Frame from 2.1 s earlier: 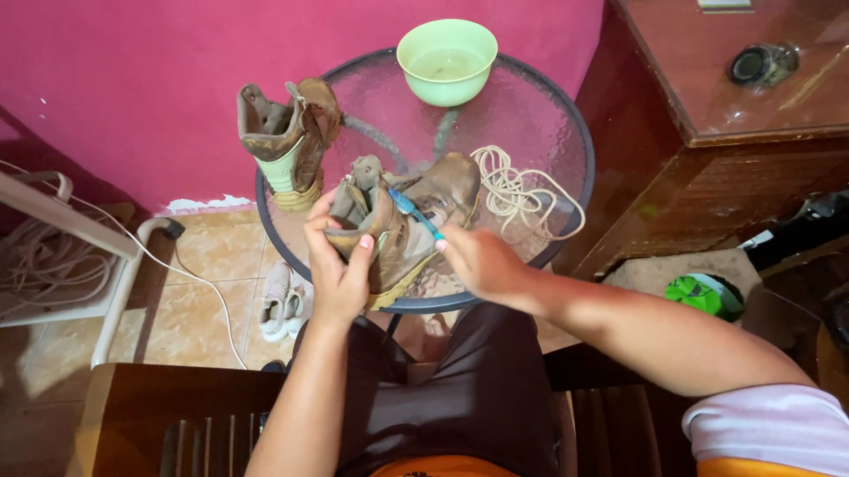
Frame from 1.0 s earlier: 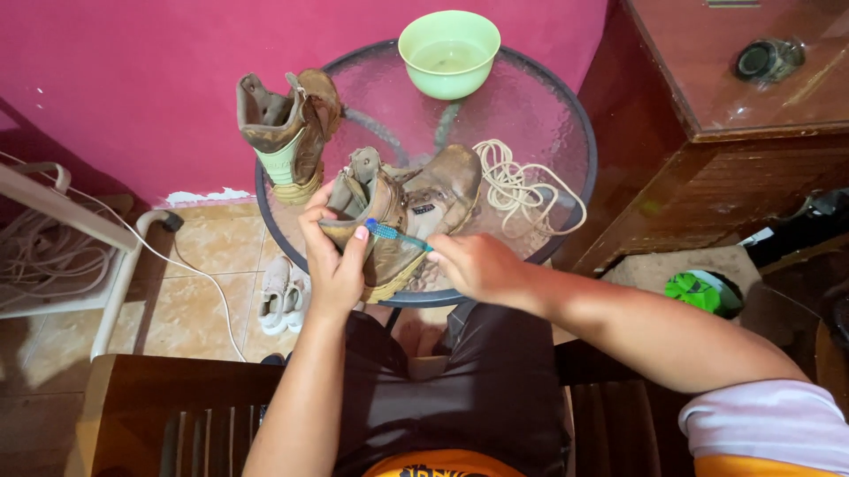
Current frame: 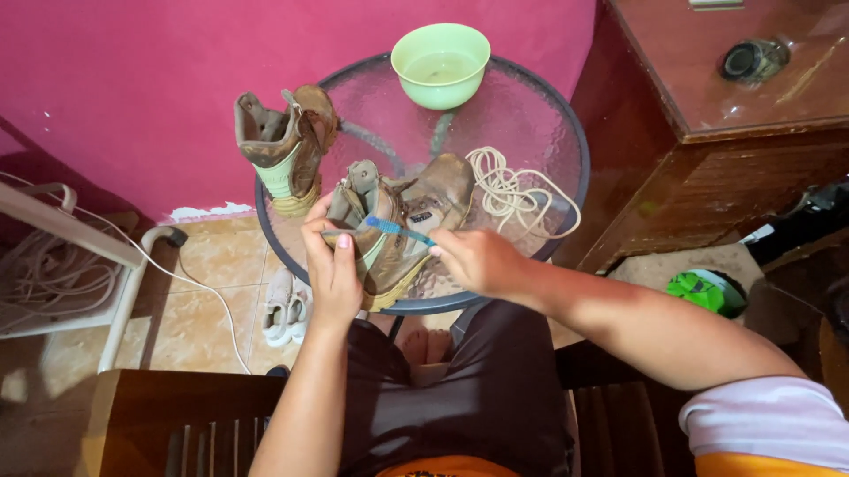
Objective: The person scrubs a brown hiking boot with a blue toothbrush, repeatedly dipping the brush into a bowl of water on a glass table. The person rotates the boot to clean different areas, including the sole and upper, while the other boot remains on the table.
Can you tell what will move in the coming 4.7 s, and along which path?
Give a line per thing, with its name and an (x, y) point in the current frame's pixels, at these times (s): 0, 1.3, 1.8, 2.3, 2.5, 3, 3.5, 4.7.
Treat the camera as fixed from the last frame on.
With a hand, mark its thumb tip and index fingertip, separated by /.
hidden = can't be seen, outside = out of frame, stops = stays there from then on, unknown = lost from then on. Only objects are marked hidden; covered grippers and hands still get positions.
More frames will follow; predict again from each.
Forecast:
blue toothbrush: (409, 233) (400, 237) (419, 228) (452, 200) (479, 176) (477, 199) (495, 197) (496, 217)
left hand: (343, 235)/(338, 236) (345, 236)/(341, 236) (343, 236)/(338, 236) (381, 238)/(341, 240) (377, 229)/(340, 235) (366, 218)/(337, 229) (347, 209)/(319, 212) (352, 207)/(326, 211)
right hand: (441, 256)/(434, 249) (438, 253)/(423, 243) (447, 241)/(438, 229) (481, 219)/(479, 216) (506, 189)/(512, 189) (502, 210)/(493, 209) (518, 204)/(504, 203) (518, 220)/(506, 217)

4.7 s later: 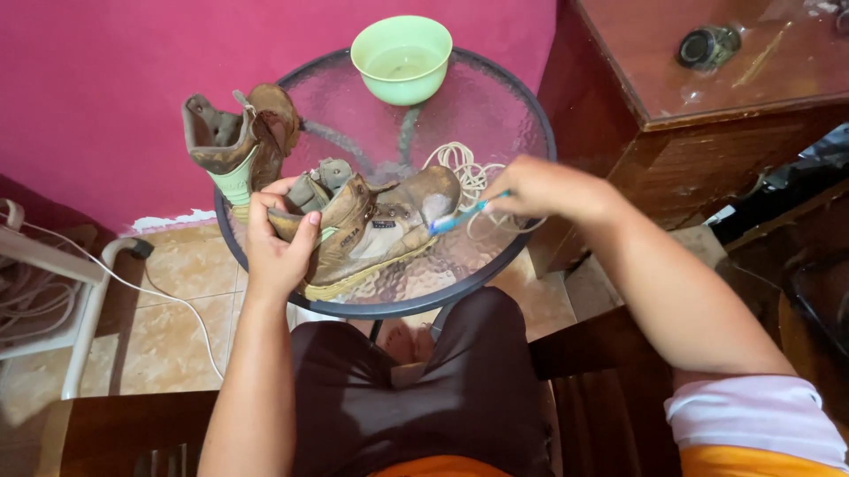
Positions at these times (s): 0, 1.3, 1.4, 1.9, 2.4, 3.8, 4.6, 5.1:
blue toothbrush: (466, 213) (478, 203) (475, 201) (466, 213) (481, 196) (469, 218) (464, 218) (435, 219)
right hand: (488, 215)/(476, 212) (503, 197)/(492, 197) (497, 198)/(489, 198) (485, 206)/(481, 206) (509, 185)/(499, 186) (491, 208)/(493, 210) (486, 209)/(486, 212) (462, 224)/(468, 226)

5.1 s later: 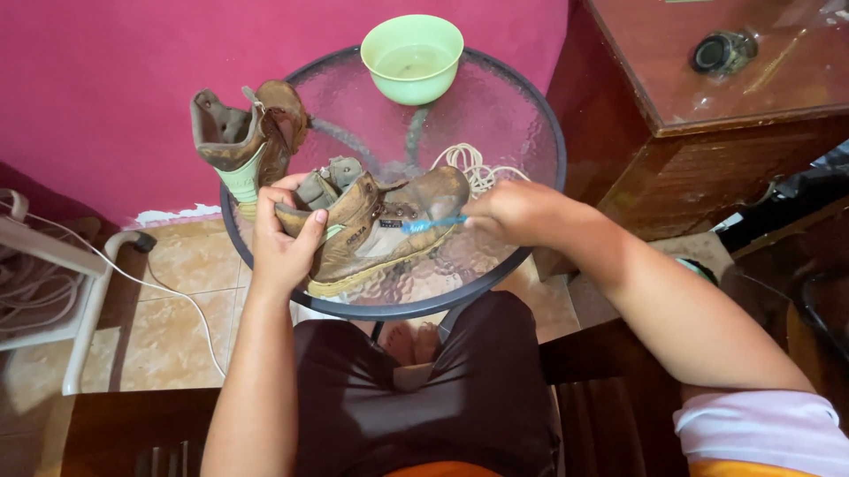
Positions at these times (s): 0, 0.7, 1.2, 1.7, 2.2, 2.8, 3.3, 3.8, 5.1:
blue toothbrush: (442, 221) (441, 215) (416, 229) (392, 248) (413, 217) (399, 245) (414, 209) (399, 238) (443, 196)
left hand: (322, 210)/(292, 212) (321, 211)/(292, 210) (347, 246)/(256, 179) (350, 230)/(300, 193) (345, 230)/(295, 196) (350, 231)/(300, 195) (352, 232)/(299, 195) (353, 230)/(300, 192) (353, 222)/(309, 175)
right hand: (469, 227)/(475, 229) (470, 225)/(476, 223) (448, 232)/(457, 225) (436, 248)/(430, 240) (447, 213)/(452, 209) (437, 243)/(435, 235) (445, 214)/(453, 210) (437, 232)/(437, 229) (474, 204)/(483, 195)

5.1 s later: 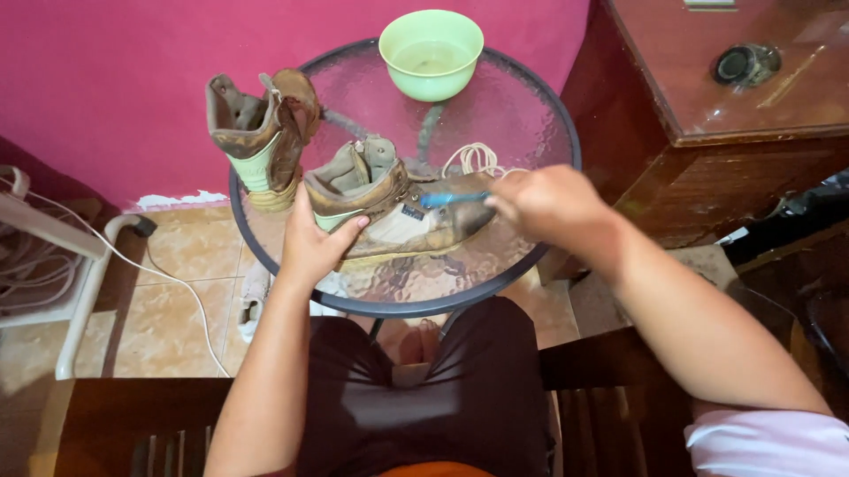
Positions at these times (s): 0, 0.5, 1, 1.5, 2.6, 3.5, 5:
brown hiking boot: (391, 212) (397, 207) (407, 207) (385, 207) (365, 165) (419, 201) (412, 211)
blue toothbrush: (460, 197) (466, 183) (465, 177) (494, 106) (469, 31) (405, 186) (421, 178)
left hand: (369, 219)/(327, 169) (365, 221)/(294, 155) (393, 217)/(374, 198) (379, 212)/(380, 196) (384, 153)/(371, 141) (396, 216)/(388, 174) (388, 238)/(370, 190)
right hand: (491, 207)/(500, 198) (499, 191)/(508, 189) (498, 192)/(510, 184) (521, 128)/(516, 117) (493, 65)/(485, 81) (442, 217)/(419, 189) (465, 198)/(440, 181)

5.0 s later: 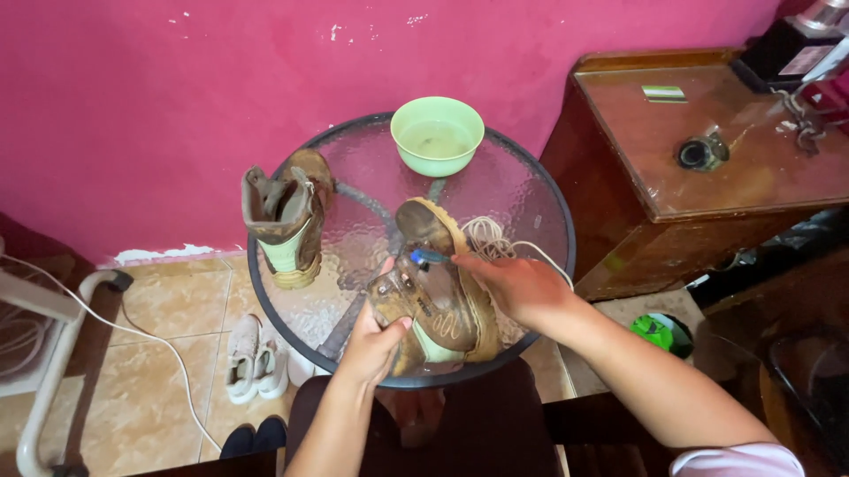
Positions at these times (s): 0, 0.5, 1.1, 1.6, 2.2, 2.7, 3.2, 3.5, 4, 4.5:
brown hiking boot: (435, 289) (431, 294) (431, 295) (437, 294) (433, 293) (440, 291) (437, 291) (433, 293) (439, 291) (458, 289)
blue toothbrush: (444, 260) (436, 262) (443, 244) (440, 276) (418, 326) (411, 277) (435, 334) (440, 335) (441, 316) (456, 324)
left hand: (415, 315)/(395, 269) (417, 327)/(410, 299) (422, 326)/(413, 297) (407, 321)/(403, 304) (419, 338)/(404, 304) (415, 343)/(406, 307) (407, 353)/(402, 313) (398, 354)/(393, 307) (381, 331)/(395, 288) (407, 305)/(442, 265)
right hand: (486, 279)/(461, 261) (496, 276)/(450, 267) (482, 252)/(456, 246) (487, 290)/(446, 278) (475, 336)/(430, 328) (466, 286)/(417, 278) (491, 332)/(442, 330) (494, 325)/(449, 327) (491, 314)/(446, 312) (463, 332)/(476, 322)

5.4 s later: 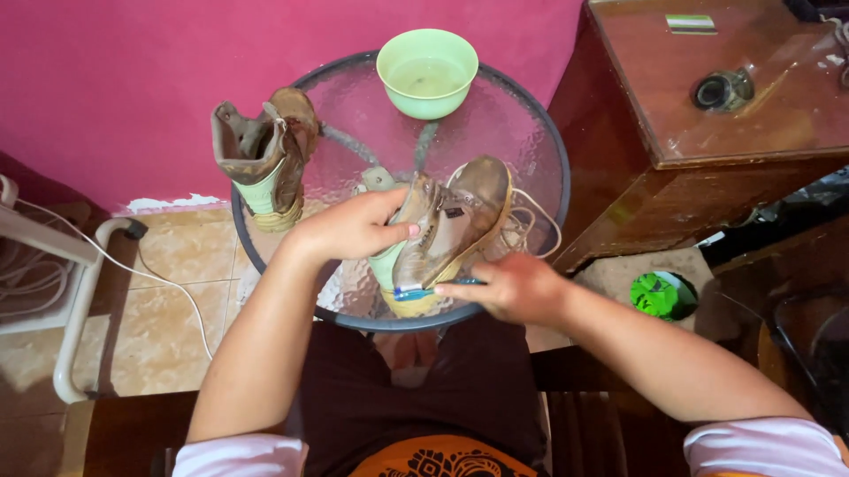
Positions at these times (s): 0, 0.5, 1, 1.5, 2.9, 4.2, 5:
brown hiking boot: (440, 237) (423, 236) (413, 231) (409, 226) (389, 223) (387, 227) (405, 229)
blue toothbrush: (434, 290) (455, 242) (425, 291) (462, 207) (450, 219) (454, 179) (420, 269)
left hand: (420, 229)/(415, 217) (397, 236)/(382, 226) (390, 240)/(380, 206) (387, 242)/(381, 209) (360, 243)/(357, 228) (348, 267)/(349, 245) (358, 291)/(381, 241)
right hand: (476, 296)/(440, 294) (491, 271)/(451, 266) (474, 296)/(434, 296) (500, 230)/(471, 211) (497, 215)/(470, 189) (490, 207)/(460, 183) (458, 282)/(421, 259)

